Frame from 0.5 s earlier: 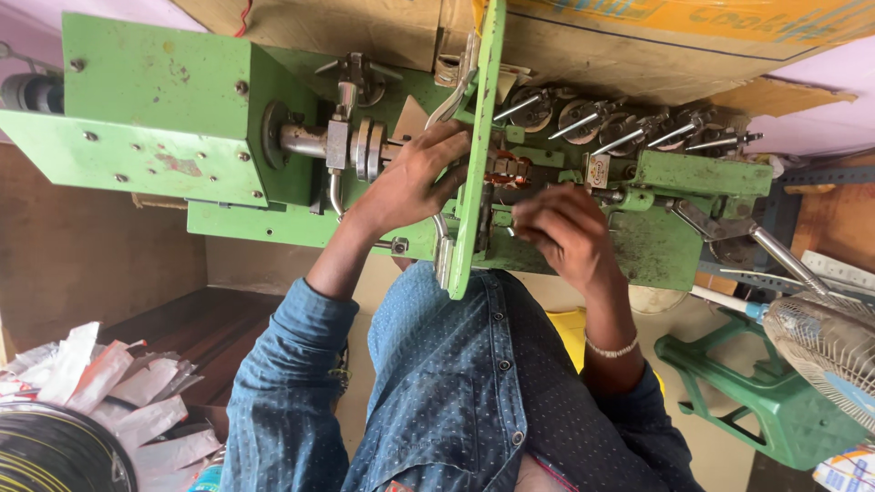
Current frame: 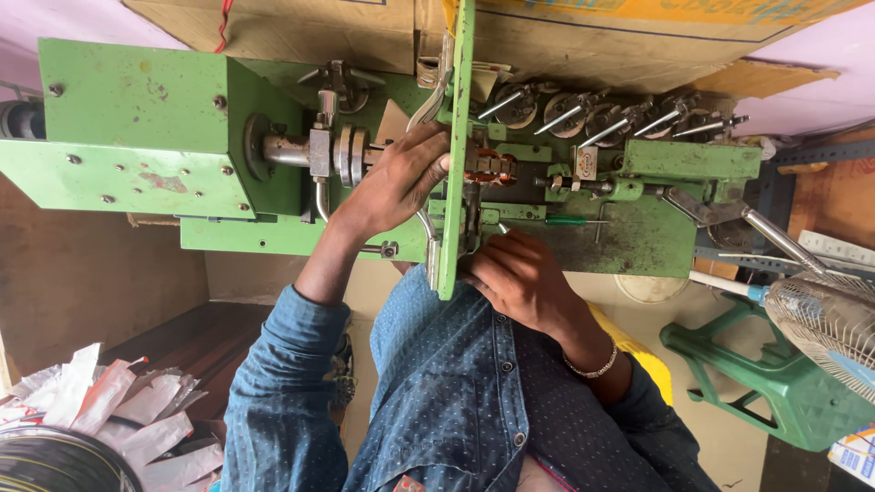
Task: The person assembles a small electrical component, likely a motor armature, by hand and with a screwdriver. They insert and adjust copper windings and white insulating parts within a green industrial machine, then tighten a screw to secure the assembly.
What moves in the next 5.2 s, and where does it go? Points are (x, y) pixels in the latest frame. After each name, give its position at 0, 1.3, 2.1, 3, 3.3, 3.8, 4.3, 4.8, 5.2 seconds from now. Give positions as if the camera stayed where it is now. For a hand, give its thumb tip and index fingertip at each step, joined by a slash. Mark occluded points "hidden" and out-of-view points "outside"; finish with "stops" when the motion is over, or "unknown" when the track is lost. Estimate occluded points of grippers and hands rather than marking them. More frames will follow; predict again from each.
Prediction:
copper-wound motor armature: (489, 168) (485, 176) (484, 177) (476, 181) (469, 179) (474, 175) (483, 170) (478, 172) (482, 177)
left hand: (452, 166)/(457, 136) (448, 189)/(475, 153) (473, 202)/(487, 145) (464, 201)/(470, 158) (462, 203)/(473, 160) (467, 197)/(470, 137) (471, 196)/(469, 145) (468, 189)/(477, 136) (454, 206)/(485, 175)
right hand: (465, 276)/(473, 267) (435, 340)/(424, 324) (552, 207)/(540, 205) (468, 202)/(479, 189) (488, 191)/(484, 178) (478, 195)/(490, 179) (484, 186)/(489, 183) (514, 202)/(514, 199) (572, 241)/(576, 226)

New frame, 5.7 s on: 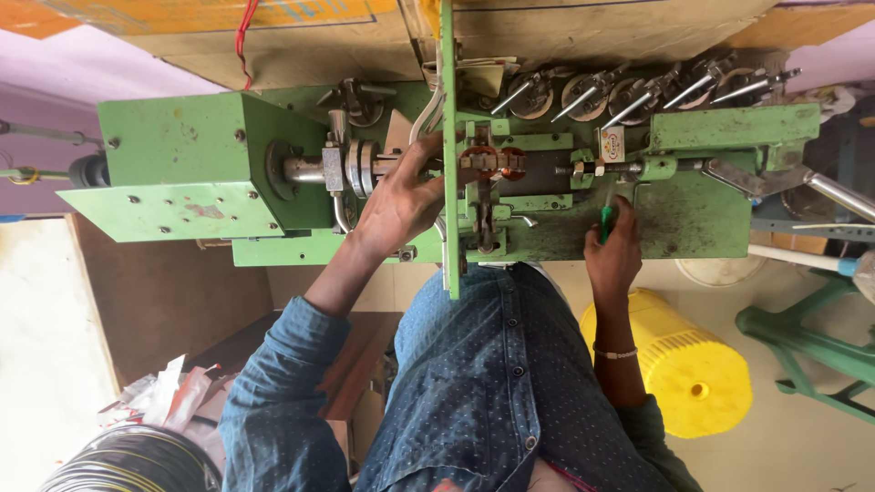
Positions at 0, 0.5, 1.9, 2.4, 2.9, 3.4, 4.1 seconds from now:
green-handled screwdriver: (606, 216) (560, 246) (455, 255) (467, 225) (479, 219) (491, 208) (521, 210)
copper-wound motor armature: (494, 163) (505, 161) (484, 174) (483, 168) (488, 169) (486, 165) (468, 162)
left hand: (443, 191)/(474, 168) (441, 182)/(459, 170) (446, 195)/(452, 162) (446, 195)/(456, 167) (434, 199)/(458, 183) (431, 189)/(462, 174) (445, 185)/(445, 173)
right hand: (600, 224)/(619, 198) (554, 245)/(558, 223) (498, 225)/(500, 209) (504, 221)/(495, 209) (510, 216)/(502, 205) (510, 221)/(493, 203) (532, 233)/(520, 211)

